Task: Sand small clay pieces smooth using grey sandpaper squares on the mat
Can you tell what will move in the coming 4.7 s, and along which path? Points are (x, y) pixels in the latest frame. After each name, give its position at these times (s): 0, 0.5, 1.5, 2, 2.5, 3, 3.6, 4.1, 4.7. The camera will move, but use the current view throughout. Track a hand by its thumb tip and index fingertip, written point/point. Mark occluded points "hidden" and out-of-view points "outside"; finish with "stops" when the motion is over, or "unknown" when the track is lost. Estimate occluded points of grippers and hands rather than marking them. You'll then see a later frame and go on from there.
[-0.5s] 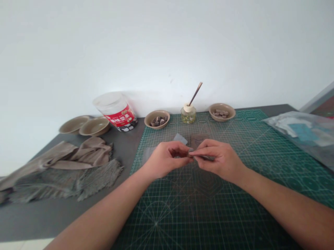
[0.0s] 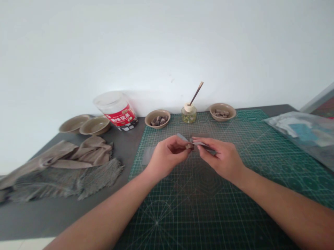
grey sandpaper square: (203, 147) (194, 148) (191, 148) (195, 145) (190, 145) (196, 142) (189, 147) (189, 148) (194, 141)
left hand: (190, 153)/(189, 148) (189, 150)/(187, 151) (190, 150)/(184, 152) (190, 149)/(185, 150) (191, 149)/(185, 150) (190, 146)/(184, 142) (190, 151)/(187, 152) stops
right hand: (200, 149)/(193, 143) (198, 152)/(186, 144) (198, 152)/(184, 143) (201, 147)/(188, 138) (199, 152)/(185, 140) (201, 147)/(191, 136) (199, 153)/(186, 142) (200, 151)/(187, 140) (200, 150)/(187, 137)

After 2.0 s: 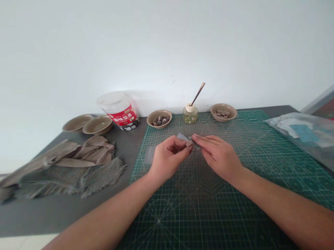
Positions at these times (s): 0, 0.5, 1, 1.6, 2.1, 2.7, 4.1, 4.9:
grey sandpaper square: (197, 144) (192, 145) (198, 142) (191, 147) (190, 148) (196, 141) (194, 146) (203, 142)
left hand: (192, 148)/(187, 150) (192, 148)/(187, 150) (191, 146)/(186, 142) (192, 150)/(189, 152) (192, 148)/(187, 151) (193, 148)/(188, 152) (194, 149)/(186, 150) (187, 143)/(183, 143)
right hand: (203, 147)/(190, 138) (201, 152)/(188, 139) (203, 147)/(193, 136) (201, 153)/(188, 142) (201, 151)/(189, 140) (202, 150)/(189, 137) (201, 152)/(189, 138) (204, 144)/(200, 136)

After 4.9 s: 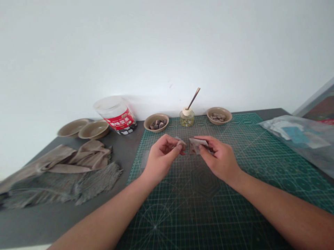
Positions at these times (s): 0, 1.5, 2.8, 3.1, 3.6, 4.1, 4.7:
grey sandpaper square: (199, 145) (188, 187) (185, 178) (186, 180) stops
small clay piece: (181, 144) (193, 156) (186, 174) (187, 176) stops
left hand: (183, 147)/(180, 147) (184, 166)/(189, 159) (183, 179)/(182, 174) (184, 181)/(184, 173) (184, 183)/(185, 173) (185, 182)/(185, 173) (186, 180)/(185, 173)
right hand: (200, 148)/(196, 140) (193, 164)/(194, 159) (190, 184)/(192, 186) stops

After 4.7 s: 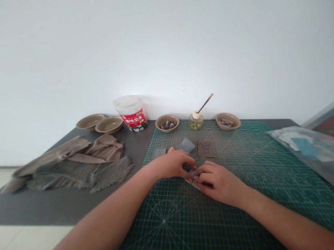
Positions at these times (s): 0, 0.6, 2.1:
grey sandpaper square: (194, 180) (197, 181) (200, 167)
small clay piece: (196, 177) (200, 173) (188, 143)
left hand: (194, 180)/(194, 173) (193, 181)/(194, 173) (191, 145)/(188, 144)
right hand: (200, 185)/(200, 188) (199, 182)/(200, 185) (195, 174)/(197, 163)

